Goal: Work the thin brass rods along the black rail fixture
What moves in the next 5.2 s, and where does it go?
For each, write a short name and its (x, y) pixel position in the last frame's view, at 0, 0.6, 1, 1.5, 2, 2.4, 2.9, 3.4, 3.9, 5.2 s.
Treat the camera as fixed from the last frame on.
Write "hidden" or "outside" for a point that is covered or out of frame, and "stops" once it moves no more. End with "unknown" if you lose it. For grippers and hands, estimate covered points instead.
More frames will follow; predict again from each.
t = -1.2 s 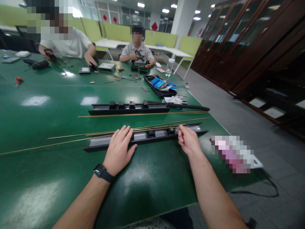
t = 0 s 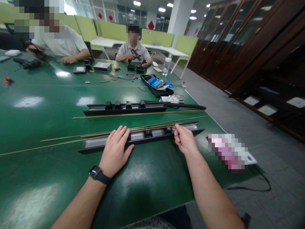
thin brass rod: (95, 138) (99, 136) (100, 136) (101, 137) (102, 138) (103, 137) (104, 137) (110, 137) (113, 136) (113, 136)

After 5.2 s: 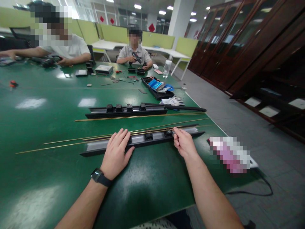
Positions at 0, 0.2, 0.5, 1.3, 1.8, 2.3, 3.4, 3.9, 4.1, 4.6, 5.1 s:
thin brass rod: (114, 139) (115, 138) (115, 138) (117, 137) (119, 137) (120, 137) (123, 136) stops

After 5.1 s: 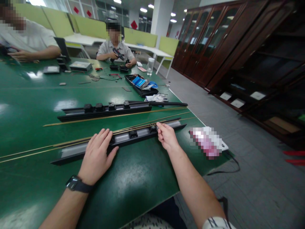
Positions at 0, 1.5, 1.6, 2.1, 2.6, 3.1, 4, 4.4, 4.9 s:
thin brass rod: (105, 137) (110, 136) (112, 135) (112, 135) (114, 134) (115, 133) (120, 133) (122, 132) (124, 131)

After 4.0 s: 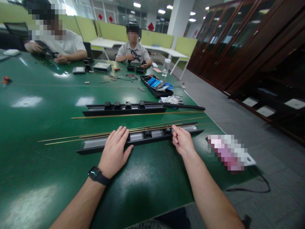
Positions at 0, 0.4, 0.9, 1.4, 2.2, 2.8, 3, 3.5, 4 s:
thin brass rod: (134, 132) (136, 131) (139, 130) (139, 131) (140, 131) (141, 131) stops

